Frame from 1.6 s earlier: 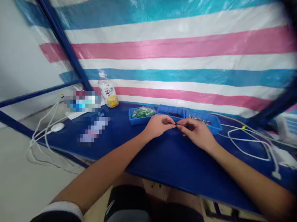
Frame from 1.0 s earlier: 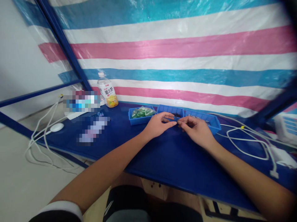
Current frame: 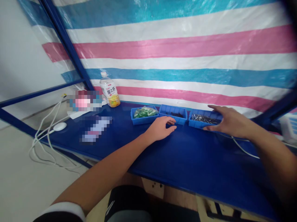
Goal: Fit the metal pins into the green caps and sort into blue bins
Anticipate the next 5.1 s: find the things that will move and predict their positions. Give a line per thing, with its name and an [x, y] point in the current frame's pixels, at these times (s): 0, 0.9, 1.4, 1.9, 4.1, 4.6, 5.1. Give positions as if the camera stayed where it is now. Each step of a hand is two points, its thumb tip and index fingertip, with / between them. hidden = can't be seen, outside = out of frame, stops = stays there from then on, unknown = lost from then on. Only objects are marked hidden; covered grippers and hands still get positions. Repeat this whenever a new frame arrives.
blue plastic bin: [205, 120] [191, 128] [193, 126] hidden [183, 123] [182, 123] [179, 122]
pile of silver metal pins: [204, 119] [190, 128] [189, 127] hidden [173, 132] [173, 136] [174, 138]
left hand: [176, 128]/[177, 124] [182, 144]/[180, 118] [181, 144]/[178, 118] [185, 147]/[178, 120] unknown
right hand: [204, 127]/[209, 106] [195, 136]/[193, 107] [201, 136]/[201, 103] unknown

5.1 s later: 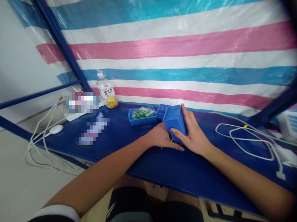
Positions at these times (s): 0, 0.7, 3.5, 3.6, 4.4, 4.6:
blue plastic bin: [175, 122] [175, 122] [204, 122] [204, 122] [202, 127] [202, 127]
pile of silver metal pins: [172, 138] [172, 137] [179, 135] [179, 135] [180, 140] [181, 141]
left hand: [184, 152]/[186, 126] [184, 153]/[187, 124] [186, 151]/[181, 124] [185, 151]/[181, 124] [190, 165]/[193, 137] [189, 160]/[189, 133]
right hand: [173, 131]/[184, 103] [172, 131]/[180, 104] [209, 133]/[209, 115] [209, 134]/[208, 114] [190, 125]/[188, 108] [186, 127]/[184, 110]

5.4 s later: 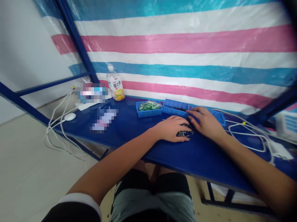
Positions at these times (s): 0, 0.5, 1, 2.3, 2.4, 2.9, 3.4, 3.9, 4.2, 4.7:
blue plastic bin: [176, 108] [176, 108] [176, 107] [211, 125] [209, 123] [201, 118] [195, 118] [191, 120] [196, 117] [211, 92]
pile of silver metal pins: [185, 131] [173, 123] [176, 125] [173, 127] stops
pile of black pins: [179, 109] hidden hidden [199, 128] [197, 127] [189, 130] [188, 135] [190, 136] [190, 136] [191, 134]
left hand: [188, 140]/[192, 132] [193, 142]/[196, 140] [191, 139]/[194, 130] [195, 145]/[191, 118] [195, 145]/[192, 118] [196, 144]/[197, 126] [194, 144]/[196, 131] [192, 142]/[193, 133] [193, 142]/[196, 131] [194, 142]/[197, 130]
right hand: [190, 118]/[185, 110] [188, 115]/[185, 110] [178, 114]/[179, 98] [216, 130]/[220, 96] [211, 127]/[218, 91] [199, 124]/[211, 78] [192, 125]/[201, 81] [185, 129]/[183, 87] [193, 127]/[191, 84] [213, 97]/[212, 72]

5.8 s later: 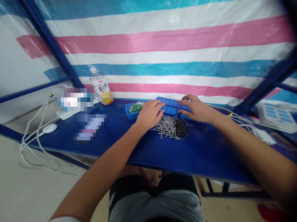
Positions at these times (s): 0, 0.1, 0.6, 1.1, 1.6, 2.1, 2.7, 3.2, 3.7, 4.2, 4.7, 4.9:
blue plastic bin: [136, 112] [136, 112] [137, 111] [136, 112] [136, 113] [136, 113] [138, 112] [147, 111] stops
bunch of bagged green caps: [136, 108] [136, 108] [136, 108] [136, 108] [136, 108] [136, 108] [136, 108] [147, 107] [146, 108] [145, 107] [142, 101] [141, 93]
left hand: [164, 111]/[166, 105] [157, 109]/[160, 103] [157, 109]/[162, 108] [154, 110]/[158, 108] [156, 111]/[159, 112] [155, 111]/[159, 112] [157, 114]/[159, 111] [145, 104]/[137, 101] [148, 112]/[145, 105] [147, 114]/[146, 102] [144, 106]/[144, 94] [144, 100]/[146, 89]
right hand: [179, 111]/[176, 101] [183, 113]/[179, 103] [184, 113]/[178, 106] [179, 111]/[176, 110] [182, 114]/[178, 113] stops

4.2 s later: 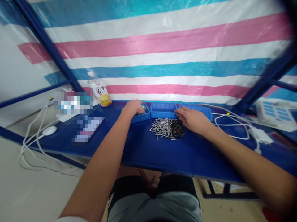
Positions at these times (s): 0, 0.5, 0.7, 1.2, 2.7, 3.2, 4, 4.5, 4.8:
bunch of bagged green caps: [142, 109] [138, 102] [136, 95] [145, 123] [141, 128] stops
small bag of green caps: hidden hidden [139, 111] [139, 111] hidden [142, 108] [141, 107] [146, 108] [149, 117]
left hand: [144, 115]/[143, 103] [141, 107]/[141, 96] [140, 101]/[141, 90] [146, 126]/[150, 116] [147, 105]/[142, 109] [141, 114]/[146, 108] [139, 111]/[144, 108] [144, 112]/[151, 107] [150, 119]/[152, 113]

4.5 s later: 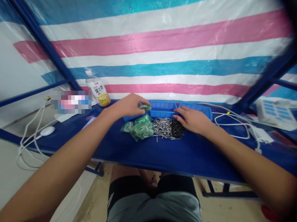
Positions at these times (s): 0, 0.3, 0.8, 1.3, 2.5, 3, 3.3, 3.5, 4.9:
small bag of green caps: [145, 108] [148, 117] [149, 121] [149, 121] [149, 121] [149, 121] [149, 121] [149, 121] hidden
left hand: [143, 112]/[150, 106] [149, 119]/[152, 113] [125, 114]/[132, 112] [127, 115]/[136, 111] [147, 107]/[148, 105] [149, 111]/[153, 107] [149, 113]/[154, 110] [151, 113]/[154, 110] [151, 101]/[153, 102]
right hand: [175, 116]/[175, 113] [175, 116]/[175, 113] [175, 116]/[174, 113] [175, 116]/[174, 113] [178, 114]/[175, 113] [178, 115]/[174, 113] [179, 115]/[174, 114] [178, 115]/[174, 114] [155, 122]/[152, 120]

